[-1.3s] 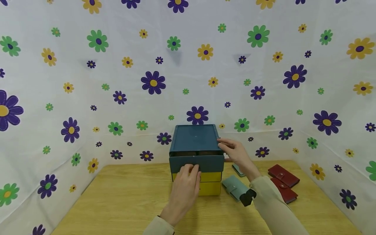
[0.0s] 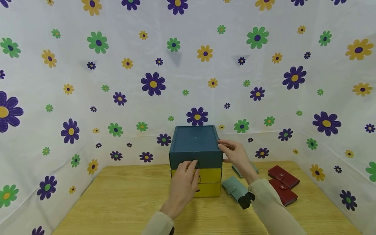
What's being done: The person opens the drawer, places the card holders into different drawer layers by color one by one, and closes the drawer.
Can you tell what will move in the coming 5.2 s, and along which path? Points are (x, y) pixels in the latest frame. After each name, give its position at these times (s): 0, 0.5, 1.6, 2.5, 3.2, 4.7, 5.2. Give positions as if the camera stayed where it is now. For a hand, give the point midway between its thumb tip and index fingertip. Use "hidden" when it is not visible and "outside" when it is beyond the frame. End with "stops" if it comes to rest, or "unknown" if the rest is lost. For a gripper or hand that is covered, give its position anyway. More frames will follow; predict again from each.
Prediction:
yellow drawer with loop handle: (203, 176) (203, 176) (203, 176) (203, 176) (196, 175) (197, 186) (198, 191)
left hand: (192, 162) (181, 159) (172, 145) stops
right hand: (211, 141) (215, 151) (213, 167) (196, 177) (190, 180) (191, 197) (192, 205)

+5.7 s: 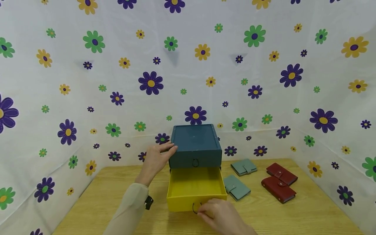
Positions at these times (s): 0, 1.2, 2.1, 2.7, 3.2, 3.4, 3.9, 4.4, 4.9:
right hand: (191, 210) (191, 218) (205, 191) (218, 178) (225, 186) (225, 188) stops

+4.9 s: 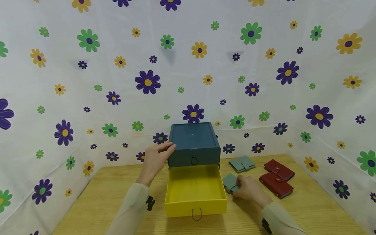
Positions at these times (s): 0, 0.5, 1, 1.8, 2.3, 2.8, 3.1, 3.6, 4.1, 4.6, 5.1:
light teal card holder: (233, 183) (235, 182) (239, 176) (233, 177) (219, 185) (200, 187) (189, 189) (185, 188) (178, 189) (180, 190) (182, 189)
right hand: (227, 186) (229, 184) (232, 179) (228, 181) (215, 187) (197, 188) (185, 189) (177, 186) (172, 181) (175, 179) (178, 179)

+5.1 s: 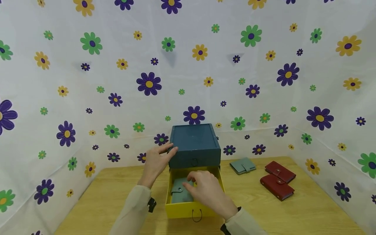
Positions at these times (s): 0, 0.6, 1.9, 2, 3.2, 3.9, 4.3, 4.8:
right hand: (179, 180) (193, 175) (221, 167) (222, 167) (225, 164) (222, 163) (222, 165) (226, 173)

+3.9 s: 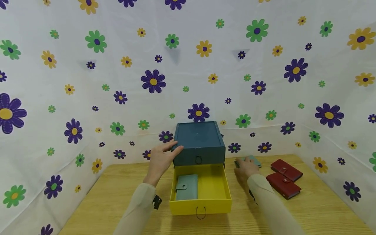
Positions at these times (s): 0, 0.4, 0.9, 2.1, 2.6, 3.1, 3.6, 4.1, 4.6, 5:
light teal card holder: (248, 162) (248, 163) (245, 165) (244, 169) (242, 165) (243, 161) (245, 161) (246, 163) (244, 166) (238, 168)
right hand: (227, 161) (227, 163) (231, 171) (236, 168) (236, 163) (236, 160) (240, 160) (243, 162) (242, 165) (237, 166)

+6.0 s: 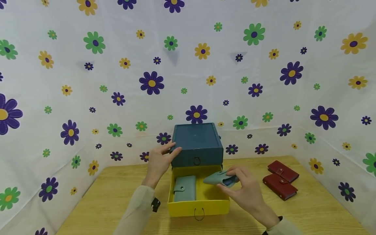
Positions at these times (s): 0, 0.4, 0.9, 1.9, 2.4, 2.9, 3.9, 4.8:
light teal card holder: (221, 178) (215, 182) (206, 183) (208, 187) stops
right hand: (215, 177) (206, 179) (200, 177) (204, 180) (209, 179) (208, 185) (195, 214) (193, 214)

